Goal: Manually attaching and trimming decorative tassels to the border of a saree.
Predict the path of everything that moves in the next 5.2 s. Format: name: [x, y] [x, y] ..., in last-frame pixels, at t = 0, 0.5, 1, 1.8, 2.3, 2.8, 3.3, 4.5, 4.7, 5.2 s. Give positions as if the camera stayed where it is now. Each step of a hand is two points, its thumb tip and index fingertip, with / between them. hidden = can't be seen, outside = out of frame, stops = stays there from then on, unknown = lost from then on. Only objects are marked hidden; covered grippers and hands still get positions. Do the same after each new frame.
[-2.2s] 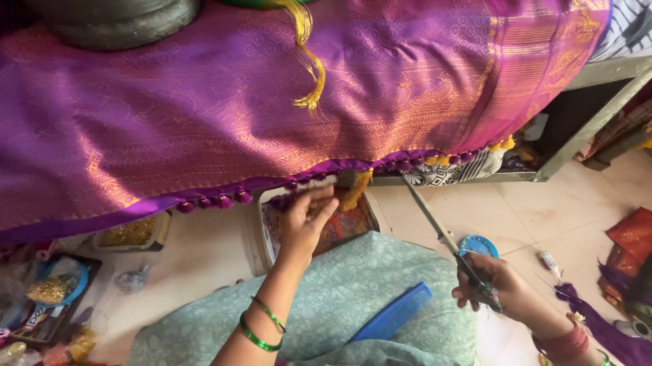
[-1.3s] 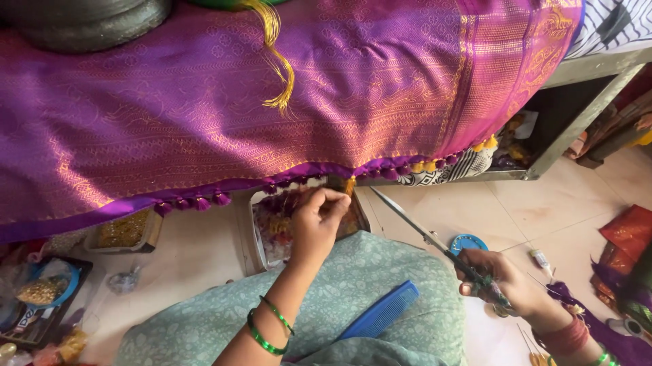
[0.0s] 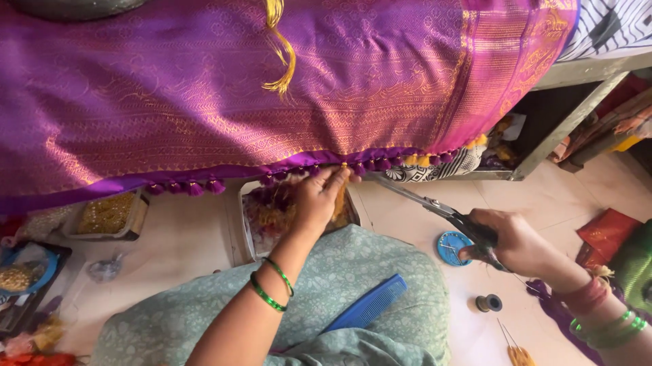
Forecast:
black-handled scissors: [450, 216] [416, 190] [408, 190] [410, 343] [376, 315] stops
yellow silk thread bundle: [340, 191] [339, 188] [343, 188] [322, 235] [285, 238] [306, 235] [301, 240] [370, 226] [434, 211] [341, 207]
left hand: [348, 173]/[349, 173] [341, 183]/[351, 183] [342, 184]/[351, 186] [325, 213]/[338, 217] [250, 211]/[265, 210] [295, 244]/[282, 253] [296, 243]/[295, 238] [335, 263]/[324, 264] [321, 207]/[312, 189] [332, 189]/[330, 184]
right hand: [460, 256]/[472, 233] [428, 227]/[434, 187] [419, 232]/[431, 197] [409, 330]/[401, 330] [334, 264]/[327, 251] [327, 236]/[316, 227] [305, 236]/[316, 198] [442, 183]/[424, 184] [467, 196]/[456, 173] [353, 201]/[348, 196]

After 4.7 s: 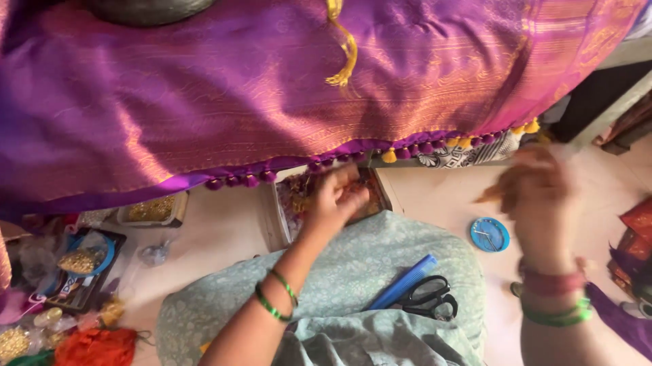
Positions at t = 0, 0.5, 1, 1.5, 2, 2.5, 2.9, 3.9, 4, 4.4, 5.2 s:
yellow silk thread bundle: [491, 194] [387, 191] [389, 194] [375, 198] [375, 215] [384, 204] [398, 187] [389, 202] [389, 184] [488, 143] [388, 196]
long sewing needle: hidden hidden hidden hidden hidden hidden [423, 158] [427, 148] [452, 130] [595, 79] hidden
left hand: [367, 192]/[355, 174] [384, 172]/[380, 168] [387, 179]/[385, 172] [376, 164]/[382, 176] [387, 175]/[384, 188] [385, 158]/[392, 157] [389, 166]/[398, 164] [385, 163]/[395, 159] [385, 165]/[394, 165] [377, 164]/[389, 174] [381, 180]/[385, 179]
right hand: [528, 178]/[517, 155] [399, 185]/[394, 180] [405, 188]/[396, 178] [391, 181]/[386, 181] [437, 183]/[439, 177] [408, 164]/[409, 160] [430, 149]/[438, 151] [426, 144]/[434, 143] [444, 137]/[452, 138] [591, 71]/[598, 73] [398, 191]/[392, 188]

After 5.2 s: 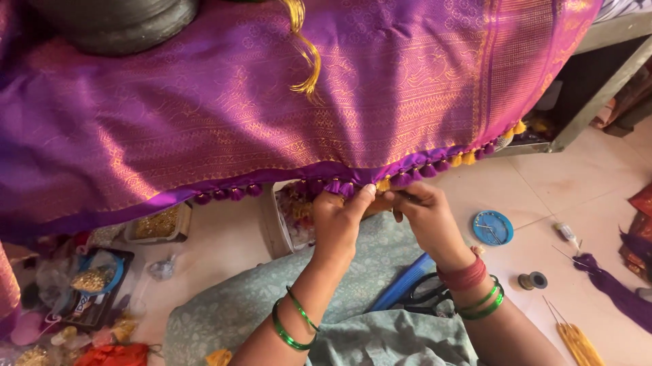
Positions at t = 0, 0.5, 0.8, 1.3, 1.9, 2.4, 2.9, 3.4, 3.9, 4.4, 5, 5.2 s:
yellow silk thread bundle: [381, 202] [384, 215] [370, 210] [380, 209] [382, 203] [386, 198] [383, 197] [435, 166] [373, 211] [366, 202] [383, 217] [390, 218]
long sewing needle: hidden hidden hidden hidden hidden [428, 152] [480, 149] [557, 139] hidden hidden hidden hidden
left hand: [370, 188]/[373, 186] [373, 191]/[374, 189] [365, 176]/[370, 182] [384, 181]/[390, 184] [376, 171]/[385, 173] [378, 171]/[392, 172] [377, 169]/[388, 171] [388, 194]/[393, 191] [374, 188]/[383, 191] [361, 204]/[363, 197] [374, 175]/[376, 184] [378, 177]/[378, 183]
right hand: [390, 197]/[384, 193] [392, 197]/[387, 192] [377, 193]/[377, 185] [395, 176]/[397, 161] [403, 176]/[405, 169] [421, 150]/[426, 150] [460, 153]/[468, 149] [535, 134]/[547, 134] [397, 276]/[382, 253] [377, 168]/[365, 174] [396, 210]/[374, 215] [393, 218]/[377, 232]

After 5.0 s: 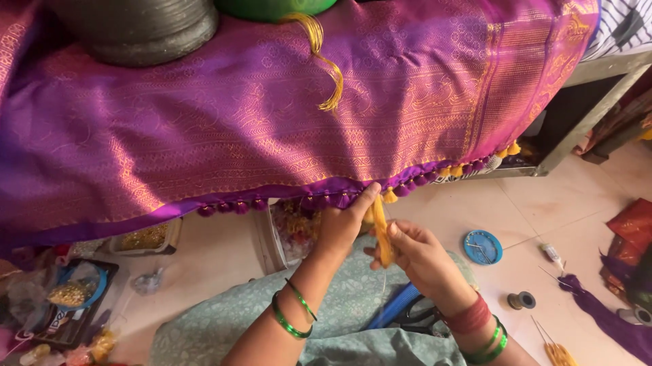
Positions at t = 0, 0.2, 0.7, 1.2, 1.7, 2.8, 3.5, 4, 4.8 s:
blue plastic comb: [393, 307] [393, 307] [393, 307] [393, 307] [393, 307] [393, 307] [393, 307] [393, 307] [381, 284]
yellow silk thread bundle: [381, 230] [388, 231] [395, 233] [377, 234] [374, 215] [365, 221] [357, 204] [371, 217] [358, 210]
left hand: [373, 188]/[374, 197] [377, 190]/[376, 196] [372, 196]/[373, 195] [378, 205]/[388, 211] [365, 216]/[366, 210] [369, 198]/[371, 201] [365, 216]/[359, 215] [371, 186]/[380, 195] [363, 181]/[373, 188]
right hand: [395, 223]/[372, 228] [392, 230]/[376, 245] [404, 237]/[386, 239] [381, 252]/[374, 267] [379, 186]/[373, 193] [375, 206]/[366, 202] [378, 191]/[368, 198] [381, 208]/[369, 210] [397, 289]/[389, 284]

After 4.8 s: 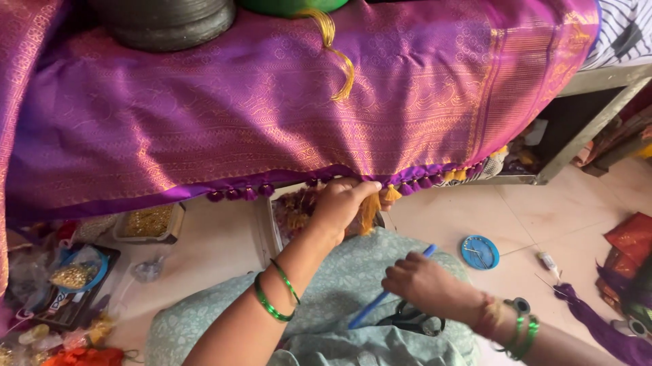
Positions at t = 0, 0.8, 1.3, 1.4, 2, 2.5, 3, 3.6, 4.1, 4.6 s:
blue plastic comb: [392, 287] [447, 207] [444, 202] [438, 207] [484, 227] [453, 238] [350, 320] stops
yellow silk thread bundle: [369, 212] [369, 231] [364, 223] [367, 223] [375, 225] [378, 226] [378, 205] [359, 219] [382, 219] [404, 231]
left hand: [376, 184]/[385, 191] [373, 185]/[378, 187] [369, 187]/[371, 192] [370, 186]/[370, 190] [381, 195]/[386, 203] [375, 195]/[383, 196] [380, 210]/[385, 211] [345, 183]/[342, 172] [372, 188]/[377, 188] [382, 184]/[380, 183]
right hand: [403, 294]/[394, 289] [435, 218]/[413, 209] [434, 216]/[413, 205] [443, 208]/[411, 192] [438, 215]/[450, 212] [431, 234]/[437, 233] [416, 251]/[410, 239] [387, 194]/[376, 202] [389, 216]/[371, 224] [413, 249]/[399, 261]

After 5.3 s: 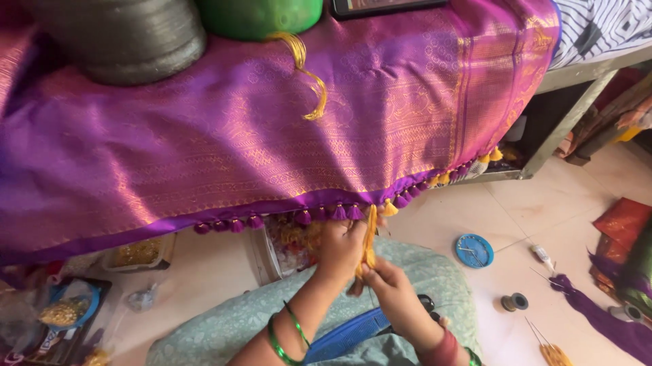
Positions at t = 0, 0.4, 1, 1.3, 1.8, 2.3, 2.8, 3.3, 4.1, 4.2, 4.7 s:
blue plastic comb: [347, 334] [347, 334] [347, 334] [347, 334] [347, 334] [347, 334] [347, 334] [347, 334] [332, 346] [337, 346] [432, 226]
yellow silk thread bundle: [369, 242] [366, 208] [367, 222] [363, 234] [365, 225] [362, 230] [356, 223] [365, 235] [360, 224] [361, 226] [364, 218]
left hand: [368, 215]/[379, 211] [365, 208]/[374, 214] [369, 195]/[372, 203] [366, 214]/[367, 211] [364, 202]/[372, 202] [365, 203]/[369, 207] [365, 224]/[360, 220] [370, 202]/[374, 210] [368, 194]/[374, 201] stops
right hand: [365, 269]/[354, 275] [380, 194]/[367, 194] [374, 207]/[370, 197] [372, 195]/[365, 202] [376, 204]/[368, 190] [372, 214]/[363, 208] [379, 197]/[373, 204] [377, 211]/[366, 209] [352, 336]/[344, 327] [347, 347]/[332, 329] [439, 227]/[413, 215]

